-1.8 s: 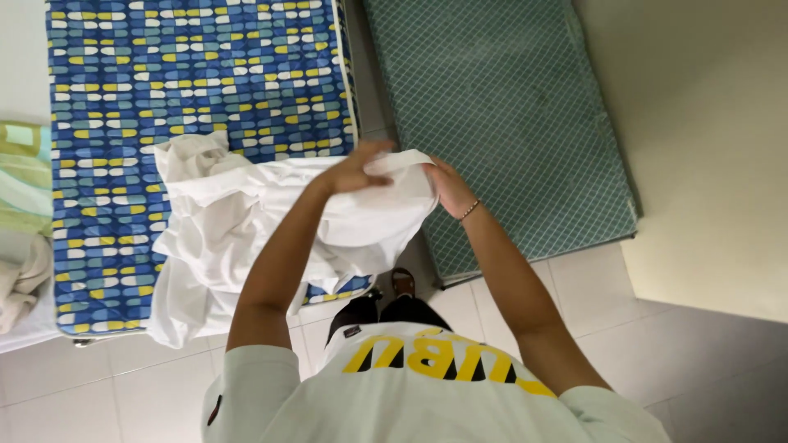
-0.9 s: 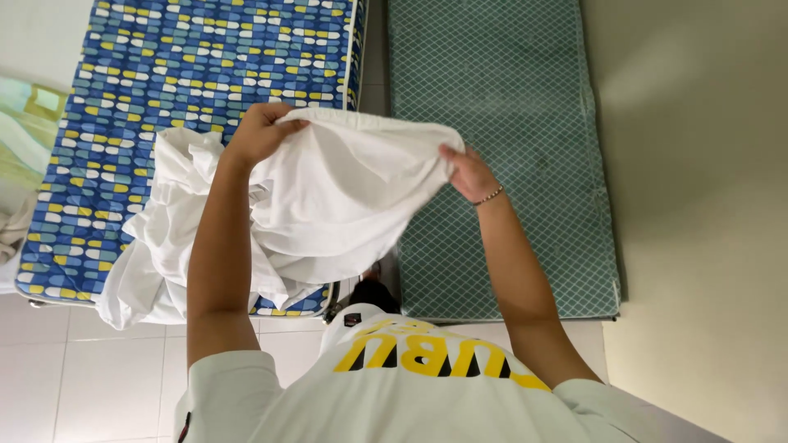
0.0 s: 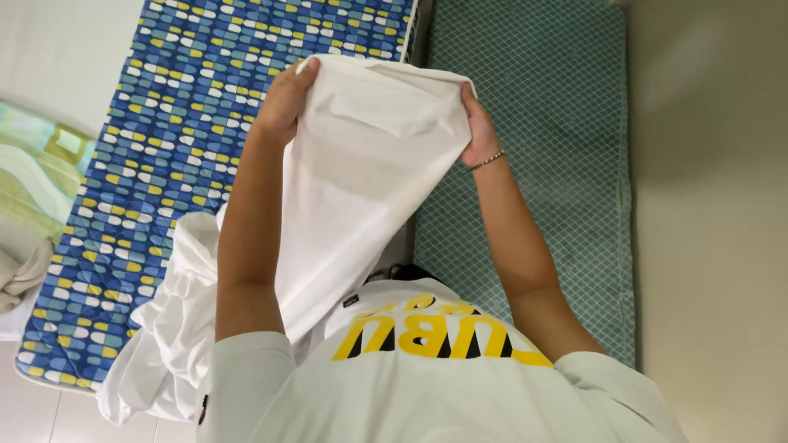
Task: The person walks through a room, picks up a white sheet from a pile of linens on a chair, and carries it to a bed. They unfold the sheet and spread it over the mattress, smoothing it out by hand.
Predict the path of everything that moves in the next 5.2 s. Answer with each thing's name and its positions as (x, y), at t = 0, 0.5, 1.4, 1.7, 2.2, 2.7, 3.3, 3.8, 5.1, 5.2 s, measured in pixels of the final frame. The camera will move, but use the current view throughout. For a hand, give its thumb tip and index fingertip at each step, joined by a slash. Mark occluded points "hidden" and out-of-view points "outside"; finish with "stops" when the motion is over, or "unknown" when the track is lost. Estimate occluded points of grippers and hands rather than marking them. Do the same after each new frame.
white fitted sheet: (332, 203) (362, 93) outside outside outside outside outside (362, 7) (357, 63) (356, 59)
left hand: (315, 63)/(332, 72) outside outside outside outside outside outside outside (339, 30)/(339, 32) (332, 14)/(331, 14)
right hand: (466, 85)/(438, 85) outside outside outside outside outside outside (415, 3)/outside (393, 17)/(388, 2) (393, 17)/(388, 2)

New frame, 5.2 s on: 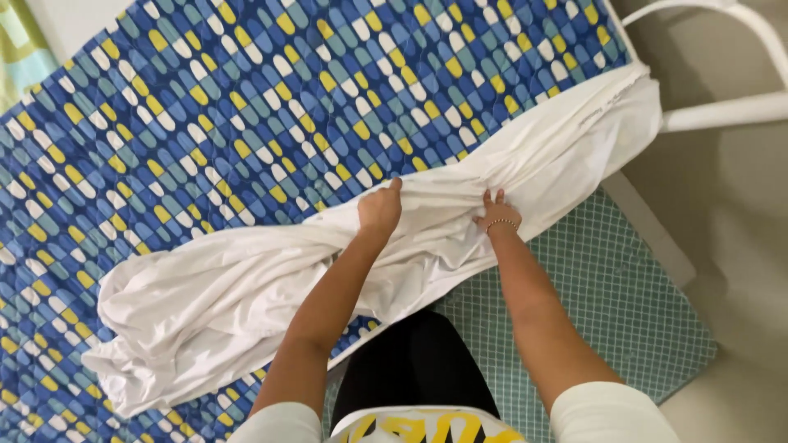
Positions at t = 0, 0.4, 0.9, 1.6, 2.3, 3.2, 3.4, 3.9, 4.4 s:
white fitted sheet: (382, 246) (378, 229) (400, 125) (417, 146) (408, 63) (375, 146) (357, 175) (317, 174) (202, 222)
left hand: (390, 193)/(394, 185) (388, 186)/(383, 169) (298, 67)/(277, 27) (339, 115)/(303, 86) outside (370, 306)/(353, 280) (280, 300)/(267, 287) (67, 319)/(78, 310) outside
right hand: (474, 216)/(488, 187) (463, 183)/(497, 156) outside outside outside (324, 225)/(307, 191) (319, 234)/(318, 224) (270, 177)/(242, 149) outside

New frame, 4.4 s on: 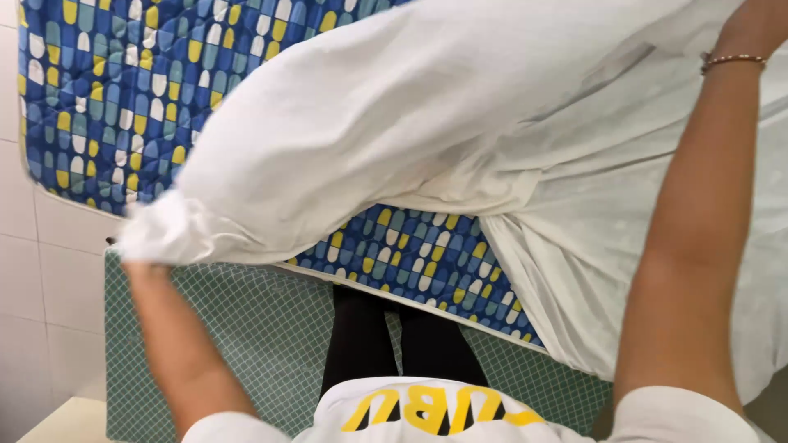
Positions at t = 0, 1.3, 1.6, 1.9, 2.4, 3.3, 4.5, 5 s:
white fitted sheet: (492, 148) (388, 77) (407, 112) (407, 129) (352, 108) (269, 121) (135, 92) (101, 110)
right hand: outside outside (397, 181)/(410, 145) (408, 200)/(405, 176) (291, 197)/(280, 174) (131, 204)/(128, 194) (24, 157)/(43, 150) (16, 167)/(28, 159)

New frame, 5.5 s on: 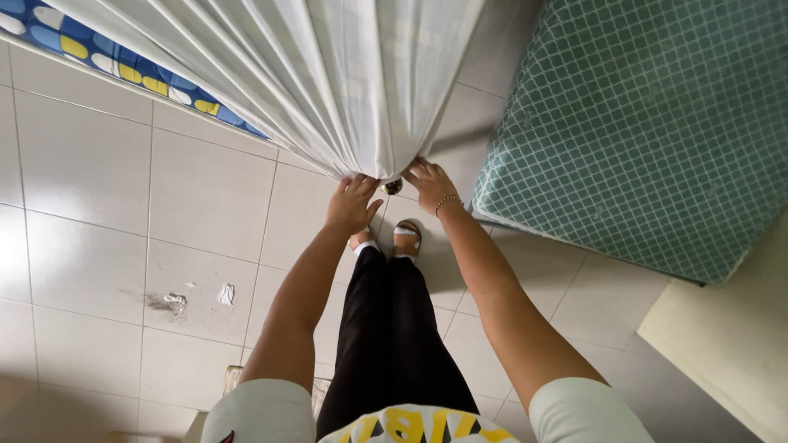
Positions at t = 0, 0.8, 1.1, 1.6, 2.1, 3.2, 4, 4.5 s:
white fitted sheet: (345, 68) outside outside outside outside outside outside outside
bed with blue patterned mattress: (320, 55) (320, 55) (320, 55) (320, 55) (320, 55) (320, 55) outside outside
left hand: (380, 202)/(377, 178) (236, 219)/(232, 209) (148, 191)/(154, 185) outside outside outside outside (65, 8)/(94, 32)
right hand: (418, 189)/(400, 169) (296, 155)/(287, 131) (206, 110)/(206, 82) outside outside (47, 76)/(77, 52) (171, 61)/(194, 70) (263, 59)/(271, 58)

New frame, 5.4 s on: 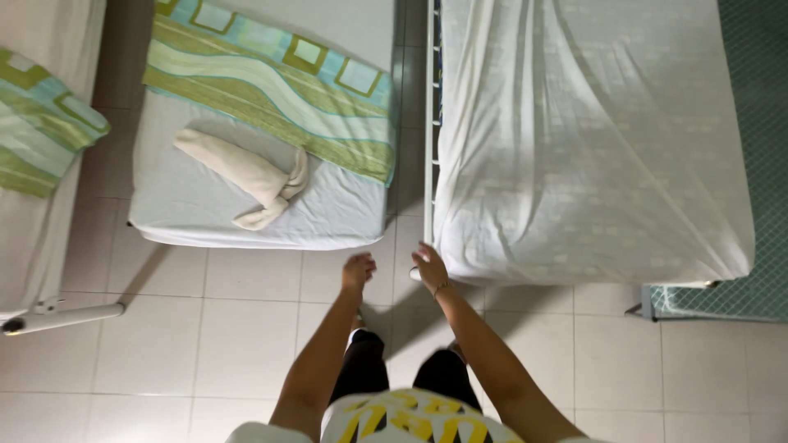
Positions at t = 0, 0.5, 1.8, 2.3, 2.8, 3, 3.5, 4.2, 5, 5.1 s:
white fitted sheet: (591, 141) (591, 141) (591, 141) (591, 141) (591, 141) (591, 141) outside outside outside outside
left hand: (368, 253)/(373, 254) (394, 140)/(400, 141) outside outside outside outside outside outside outside outside
right hand: (413, 252)/(419, 240) (471, 163)/(478, 148) outside outside outside outside outside outside outside outside

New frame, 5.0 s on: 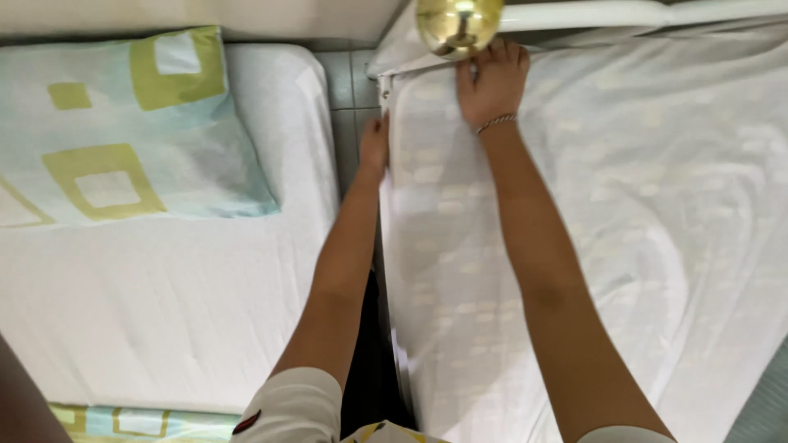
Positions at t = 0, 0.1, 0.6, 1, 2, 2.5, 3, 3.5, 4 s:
white fitted sheet: (585, 246) (587, 251) (611, 290) (637, 294) (628, 248) (639, 232) (540, 270) (540, 270) (578, 430)
left hand: (386, 116)/(389, 121) (389, 105)/(387, 109) (385, 149)/(383, 145) (551, 138)/(569, 103) (576, 109)/(591, 74) (584, 108)/(603, 72) (585, 114)/(609, 78) (466, 252)/(452, 220) (394, 344)/(391, 341)
right hand: (460, 63)/(478, 61) (462, 66)/(491, 44) (543, 143)/(591, 113) (620, 127)/(663, 100) (697, 52)/(698, 54) (722, 25)/(736, 10) (686, 104)/(727, 85) (526, 302)/(566, 275) (481, 363)/(482, 357)

